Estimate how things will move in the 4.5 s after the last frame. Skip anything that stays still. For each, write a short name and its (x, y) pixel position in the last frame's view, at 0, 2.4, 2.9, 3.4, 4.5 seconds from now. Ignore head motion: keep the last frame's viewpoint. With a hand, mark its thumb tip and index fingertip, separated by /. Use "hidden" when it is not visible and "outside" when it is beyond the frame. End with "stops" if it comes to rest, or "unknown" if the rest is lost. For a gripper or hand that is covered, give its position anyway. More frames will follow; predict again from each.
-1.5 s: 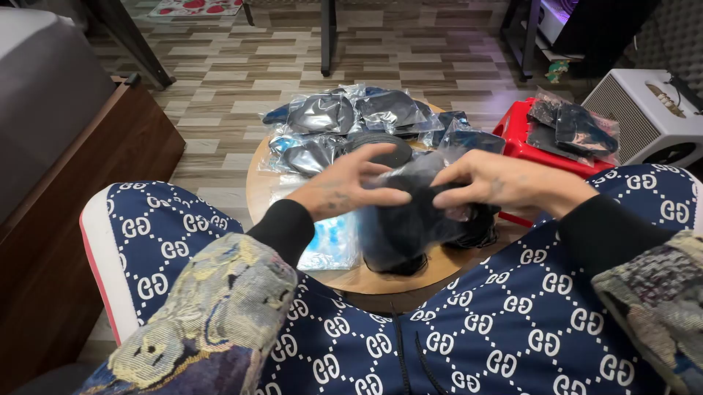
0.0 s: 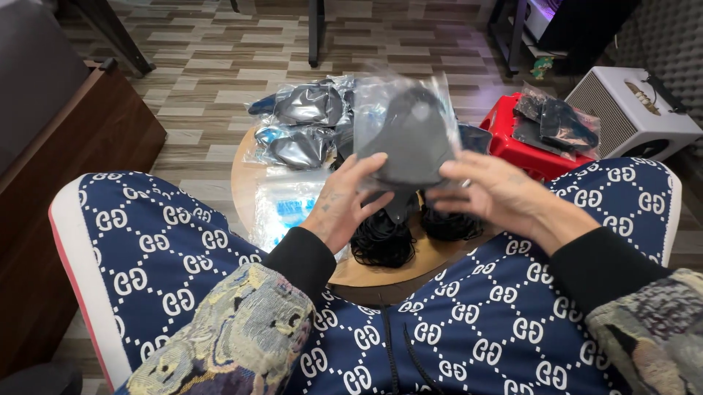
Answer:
left hand: (386, 156)/(382, 153) (347, 195)/(348, 199) (343, 204)/(345, 207) (340, 197)/(339, 207) (337, 211)/(338, 214)

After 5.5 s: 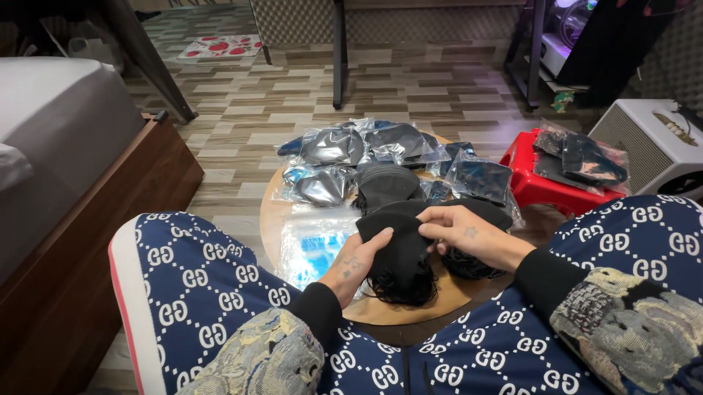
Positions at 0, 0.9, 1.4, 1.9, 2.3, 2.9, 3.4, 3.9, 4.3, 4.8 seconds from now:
bunch of black face masks: (395, 241) (374, 258) (372, 256) (371, 242) (389, 253) (399, 250) (399, 250) (396, 255) (373, 253) (373, 255)
black face mask: hidden (404, 221) (409, 213) (403, 259) (397, 243) hidden hidden hidden hidden hidden
left hand: (403, 222)/(400, 225) (373, 242)/(365, 246) (373, 238)/(360, 243) (372, 231)/(372, 242) (384, 230)/(387, 241) (362, 214)/(377, 218) (359, 220)/(375, 212) (389, 235)/(395, 249) (360, 239)/(361, 249) (364, 240)/(363, 249)
right hand: (421, 232)/(414, 231) (423, 232)/(428, 213) (427, 197)/(426, 196) (425, 239)/(416, 239) (418, 242)/(423, 243) (417, 230)/(411, 237) (414, 232)/(408, 245) (410, 230)/(403, 240) (422, 228)/(423, 214) (425, 232)/(429, 204)

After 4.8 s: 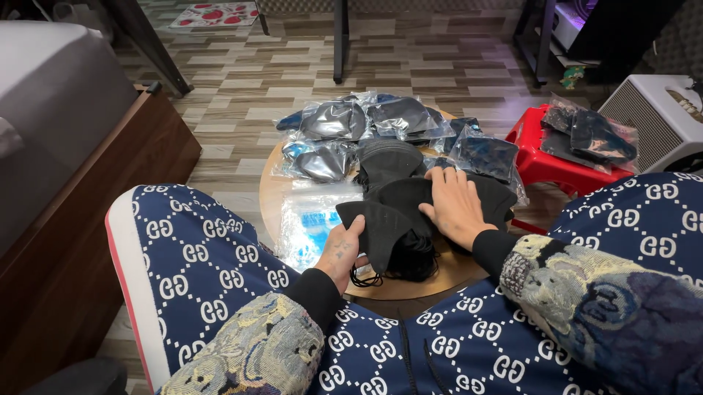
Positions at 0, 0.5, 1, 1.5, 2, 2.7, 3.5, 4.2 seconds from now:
bunch of black face masks: (373, 228) (374, 222) (382, 234) (392, 231) (398, 218) (399, 228) (373, 229) (373, 229)
black face mask: (406, 196) (425, 189) (387, 227) (396, 225) hidden hidden hidden hidden
left hand: (364, 213)/(363, 223) (366, 204)/(365, 216) (375, 205)/(377, 220) (370, 183)/(390, 210) (356, 187)/(372, 181) (396, 206)/(406, 215) (363, 214)/(361, 223) (366, 213)/(365, 222)
right hand: (425, 207)/(430, 178) (449, 166)/(446, 161) (413, 217)/(409, 213) (416, 215)/(420, 213) (417, 206)/(410, 215) (410, 202)/(403, 211) (413, 207)/(422, 177) (435, 181)/(436, 171)

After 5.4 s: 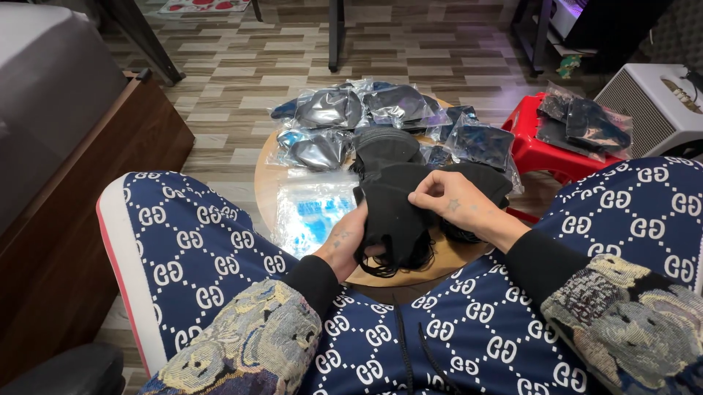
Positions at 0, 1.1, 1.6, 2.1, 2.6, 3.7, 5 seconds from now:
bunch of black face masks: (389, 219) (394, 212) (369, 215) (371, 216) (370, 212) (383, 217) (395, 206)
black face mask: hidden hidden (400, 182) (400, 182) (414, 183) (384, 208) hidden
left hand: (380, 192)/(388, 208) (362, 182)/(380, 184) (355, 202)/(354, 209) (362, 200)/(354, 208) (360, 195)/(355, 203) (385, 193)/(384, 200) (352, 178)/(374, 172)
right hand: (409, 201)/(415, 199) (409, 191)/(403, 203) (412, 196)/(414, 182) (419, 199)/(429, 165) (437, 163)/(433, 157) (401, 196)/(404, 191) (410, 184)/(403, 197)

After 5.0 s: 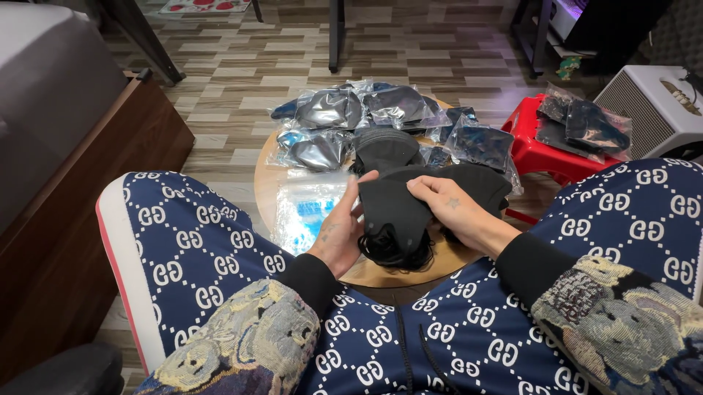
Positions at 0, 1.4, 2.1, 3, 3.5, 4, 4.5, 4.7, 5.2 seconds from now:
bunch of black face masks: (395, 208) (371, 213) (362, 204) (391, 217) (391, 211) (393, 208) (368, 215) (370, 216) (376, 218)
black face mask: hidden (404, 185) (434, 183) (397, 212) hidden hidden hidden hidden hidden
left hand: (352, 180)/(375, 174) (357, 198)/(351, 207) (350, 192)/(345, 197) (370, 179)/(385, 197) (349, 175)/(370, 173) (349, 173)/(377, 174) (359, 202)/(357, 212) (362, 204)/(358, 213) (368, 205)/(363, 213)
right hand: (411, 186)/(404, 199) (423, 195)/(429, 169) (455, 160)/(455, 157) (412, 202)/(416, 199) (409, 194)/(406, 205) (410, 186)/(404, 199) (410, 192)/(412, 184) (412, 198)/(418, 177) (423, 192)/(432, 163)

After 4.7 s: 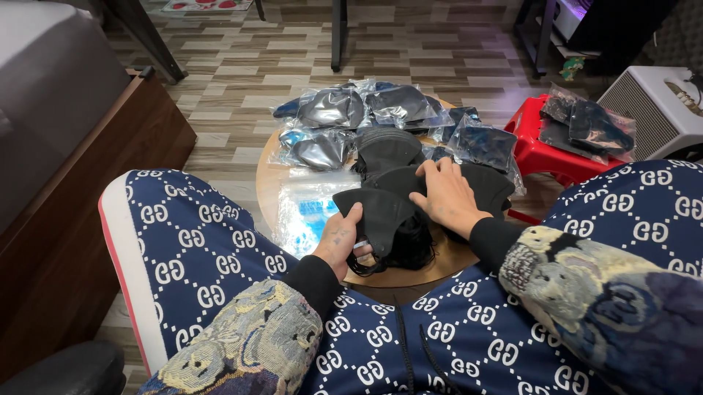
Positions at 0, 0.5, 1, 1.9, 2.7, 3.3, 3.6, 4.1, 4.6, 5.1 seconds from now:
bunch of black face masks: (373, 215) (380, 217) (375, 214) (389, 219) (399, 213) (401, 218) (371, 214) (373, 215) (374, 216) (367, 205)
black face mask: (400, 182) (400, 182) (424, 174) (396, 211) hidden hidden hidden hidden hidden hidden
black face mask: hidden hidden hidden hidden hidden hidden (406, 183) (406, 183) (407, 187) (429, 206)
left hand: (365, 203)/(361, 212) (371, 204)/(366, 212) (364, 198)/(359, 208) (387, 199)/(393, 215) (355, 178)/(378, 174) (385, 184)/(400, 198) (356, 200)/(359, 214) (359, 197)/(352, 206) (364, 197)/(354, 206) (358, 191)/(355, 198)
right hand: (416, 198)/(421, 177) (426, 192)/(435, 162) (449, 157)/(447, 153) (417, 205)/(423, 205) (419, 195)/(410, 206) (414, 191)/(410, 206) (421, 192)/(420, 196) (421, 199)/(430, 169) (426, 182)/(435, 174) (440, 181)/(438, 189)

